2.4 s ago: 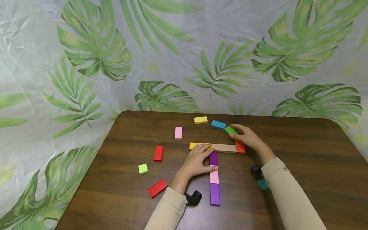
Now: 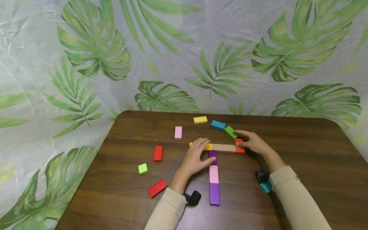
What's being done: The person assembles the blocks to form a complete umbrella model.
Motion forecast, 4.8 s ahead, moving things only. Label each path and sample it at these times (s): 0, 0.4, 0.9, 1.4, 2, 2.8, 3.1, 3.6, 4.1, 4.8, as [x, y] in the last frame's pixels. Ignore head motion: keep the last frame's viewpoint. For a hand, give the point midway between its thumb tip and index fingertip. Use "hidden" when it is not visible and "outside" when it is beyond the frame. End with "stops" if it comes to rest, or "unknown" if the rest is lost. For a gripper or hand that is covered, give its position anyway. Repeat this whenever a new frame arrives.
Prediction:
pink block: [178, 133] [178, 133] [178, 133] [178, 133] [178, 133] [179, 133] [179, 134] [181, 136] [183, 140] [185, 142]
left hand: [214, 149] [208, 142] [195, 134] [186, 132] [182, 132] [182, 132] [183, 133] [185, 135] [187, 140] [189, 142]

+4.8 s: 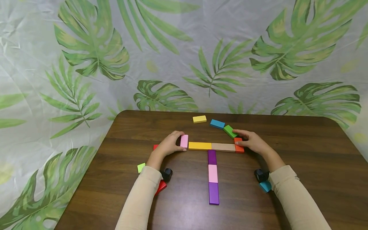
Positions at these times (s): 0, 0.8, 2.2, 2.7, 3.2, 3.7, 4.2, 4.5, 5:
left hand: [188, 141] [189, 141] [190, 141] [187, 137] [182, 135] [171, 137] [164, 146] [162, 149] [160, 151]

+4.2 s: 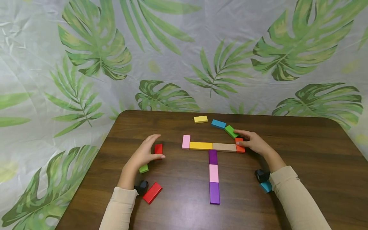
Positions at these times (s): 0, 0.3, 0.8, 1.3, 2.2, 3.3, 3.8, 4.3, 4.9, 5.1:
red block: [158, 150] [158, 150] [158, 151] [159, 145] [170, 127] [188, 124] stops
left hand: [166, 145] [163, 149] [161, 151] [162, 144] [173, 127] [190, 124] [192, 125] stops

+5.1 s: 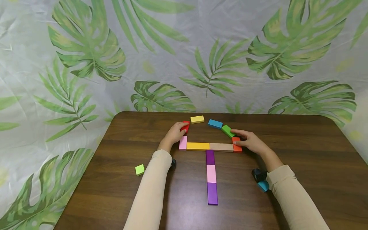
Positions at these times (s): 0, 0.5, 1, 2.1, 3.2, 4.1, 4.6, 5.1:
left hand: [190, 126] [190, 128] [191, 129] [191, 130] [193, 125] [198, 124] [199, 125] unknown

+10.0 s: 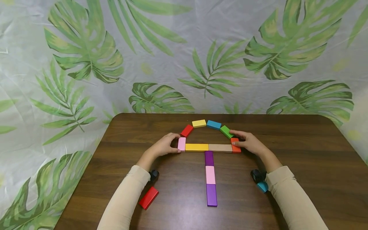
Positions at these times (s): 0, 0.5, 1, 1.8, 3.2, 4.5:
left hand: [183, 143] [184, 143] [184, 143] [179, 133] [160, 177] [155, 196]
right hand: [232, 136] [233, 136] [232, 137] [235, 127] [263, 163] [269, 177]

